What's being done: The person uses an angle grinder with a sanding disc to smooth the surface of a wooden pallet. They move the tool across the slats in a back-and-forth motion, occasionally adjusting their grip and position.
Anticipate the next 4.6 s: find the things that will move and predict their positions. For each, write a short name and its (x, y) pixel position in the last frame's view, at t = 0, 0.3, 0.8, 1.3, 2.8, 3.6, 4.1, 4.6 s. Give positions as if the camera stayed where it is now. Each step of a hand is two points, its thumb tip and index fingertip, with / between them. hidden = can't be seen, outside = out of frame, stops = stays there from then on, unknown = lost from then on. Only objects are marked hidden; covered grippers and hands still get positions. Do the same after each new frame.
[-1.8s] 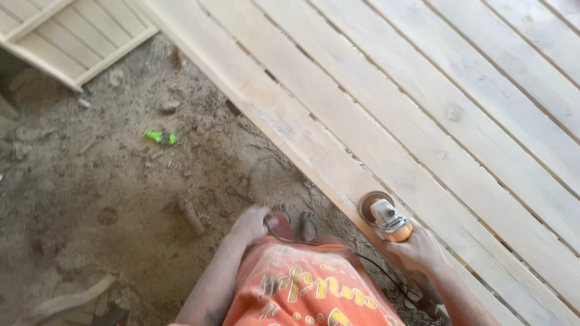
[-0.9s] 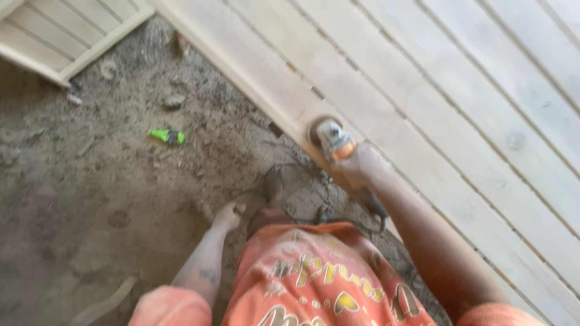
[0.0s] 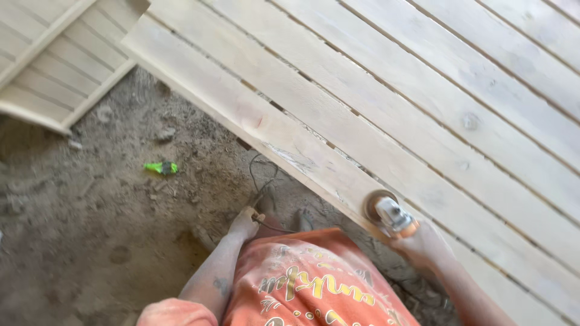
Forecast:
orange and grey angle grinder: (402, 229) (381, 197) (309, 124) (354, 149) (302, 89) (388, 240) (327, 171) (347, 190)
black power cord: (276, 229) (297, 233) (373, 204) (262, 224) (279, 236) (272, 235) (261, 237) (269, 232)
left hand: (263, 216)/(256, 217) (268, 217)/(260, 218) (226, 226)/(222, 230) (240, 220)/(234, 223) (249, 240)/(246, 244) (252, 225)/(248, 225) (232, 230)/(228, 231) (235, 231)/(230, 232)
right hand: (393, 244)/(400, 237) (372, 211)/(384, 207) (303, 143)/(315, 132) (348, 167)/(352, 157) (292, 105)/(296, 94) (377, 255)/(386, 244) (318, 188)/(330, 181) (338, 206)/(349, 199)

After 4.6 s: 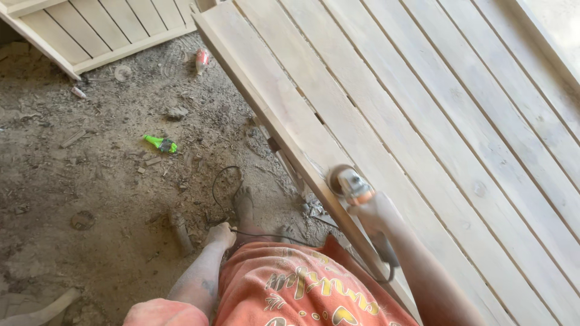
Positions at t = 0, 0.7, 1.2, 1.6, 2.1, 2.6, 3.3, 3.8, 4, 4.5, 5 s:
orange and grey angle grinder: (362, 198) (360, 205) (327, 148) (316, 128) (304, 99) (336, 90) (320, 107) (367, 179) (342, 145) (314, 88) (287, 103)
black power cord: (267, 236) (260, 239) (268, 238) (266, 240) (267, 230) (269, 230) (263, 222) (260, 217) (256, 218) (255, 249) (236, 215)
left hand: (236, 227)/(229, 228) (234, 227)/(229, 228) (231, 243)/(230, 247) (232, 244)/(231, 247) (230, 240)/(230, 245) (232, 239)/(231, 243) (230, 235)/(229, 240) (224, 219)/(221, 222) (223, 217)/(220, 221) (224, 253)/(223, 258) (203, 227)/(201, 232)
right hand: (351, 210)/(361, 208) (351, 219)/(363, 219) (319, 162)/(328, 156) (308, 142)/(318, 137) (297, 115)/(305, 109) (324, 97)/(328, 93) (310, 121)/(318, 116) (356, 191)/(358, 183) (333, 164)/(336, 155) (303, 101)/(313, 92) (276, 118)/(289, 112)

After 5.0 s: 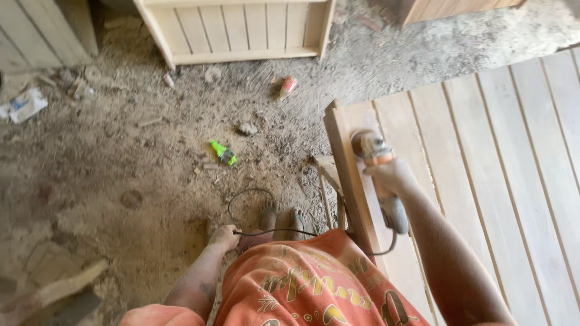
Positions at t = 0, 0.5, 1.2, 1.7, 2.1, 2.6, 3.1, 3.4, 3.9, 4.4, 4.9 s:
orange and grey angle grinder: (380, 162) (384, 220) (382, 73) (377, 153) (380, 223) (352, 91) (344, 133) (357, 221) (358, 246) (337, 133) (301, 69)
black power cord: (274, 230) (267, 196) (253, 199) (251, 181) (285, 183) (248, 190) (250, 178) (248, 194) (282, 221) (283, 203) (257, 164)
left hand: (242, 227)/(237, 230) (246, 176)/(240, 178) (230, 188)/(225, 193) (230, 176)/(224, 179) (260, 158)/(255, 161) (201, 182)/(197, 187) (208, 186)/(207, 186) (221, 167)/(217, 167) (279, 187)/(283, 187) (267, 168)/(276, 166) (251, 135)/(254, 131)
right hand: (365, 171)/(376, 170) (368, 224)/(378, 222) (366, 80)/(371, 80) (362, 159)/(371, 158) (364, 228)/(372, 230) (337, 97)/(347, 99) (330, 140)/(341, 143) (341, 226)/(352, 230) (343, 254)/(352, 259) (325, 137)/(334, 148) (293, 79)/(302, 86)

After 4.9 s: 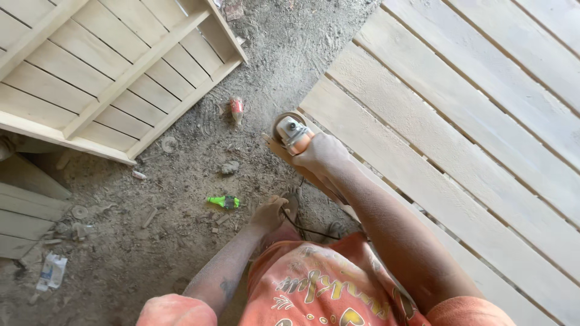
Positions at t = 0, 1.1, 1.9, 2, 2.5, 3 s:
orange and grey angle grinder: (301, 143) (480, 282) (334, 149) (333, 156) (390, 203) (339, 133)
black power cord: (310, 231) (409, 302) (349, 224) (346, 226) (398, 269) (381, 225)
left hand: (286, 209)/(285, 200) (362, 268)/(360, 260) (321, 195)/(331, 154) (316, 201)/(329, 161) (354, 241)/(387, 210) (325, 180)/(335, 136)
right hand: (302, 161)/(312, 157) (458, 287)/(467, 285) (316, 163)/(338, 160) (323, 167)/(333, 160) (376, 211)/(383, 209) (326, 142)/(343, 147)

